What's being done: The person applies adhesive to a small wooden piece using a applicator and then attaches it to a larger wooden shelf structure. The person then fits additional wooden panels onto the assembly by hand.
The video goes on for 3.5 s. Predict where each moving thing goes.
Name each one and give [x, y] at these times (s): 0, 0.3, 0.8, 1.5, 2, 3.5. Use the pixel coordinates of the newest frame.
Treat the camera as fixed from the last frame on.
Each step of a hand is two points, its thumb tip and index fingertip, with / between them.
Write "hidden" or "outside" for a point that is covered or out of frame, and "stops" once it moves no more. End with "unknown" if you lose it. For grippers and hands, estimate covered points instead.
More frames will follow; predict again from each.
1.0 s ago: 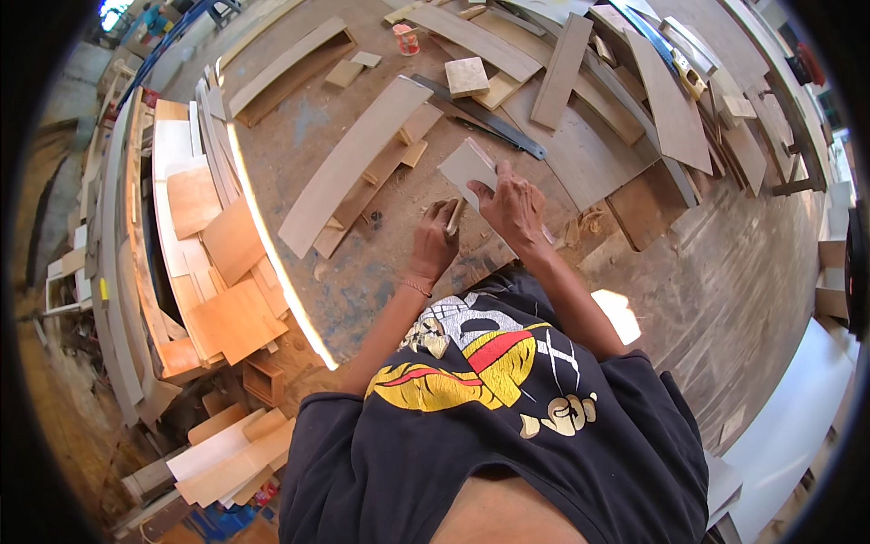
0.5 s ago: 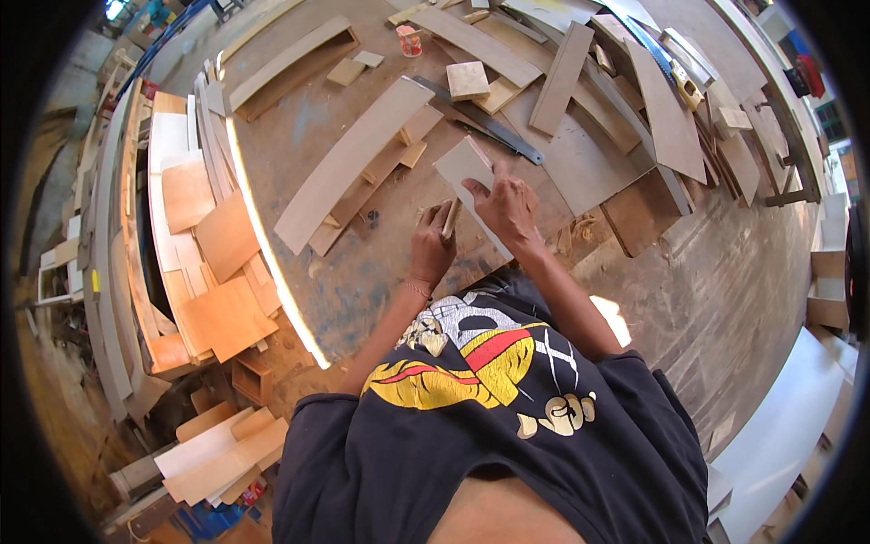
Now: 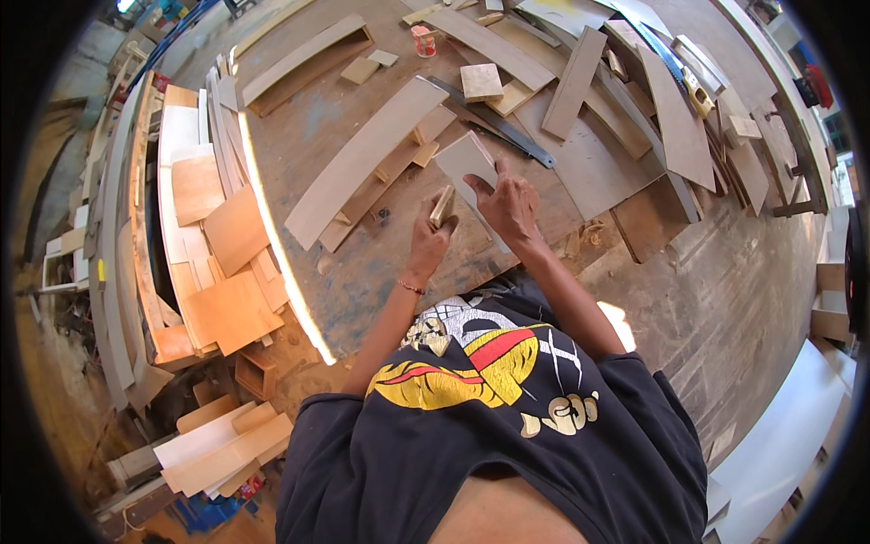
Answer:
rectangular grey-faced wooden panel: [472, 178] [458, 184] [437, 205] [428, 209] [444, 191] [434, 210]
small thin wooden block: [442, 207] [444, 229] [437, 244] [430, 244] [428, 231] hidden
left hand: [458, 214]/[451, 200] [407, 202]/[444, 196] [394, 207]/[427, 191] [383, 207]/[399, 195] [382, 218]/[396, 203] [401, 223]/[412, 228]
right hand: [470, 178]/[494, 172] [456, 188]/[479, 178] [438, 208]/[461, 197] [432, 213]/[457, 200] [441, 197]/[465, 186] [432, 216]/[455, 197]

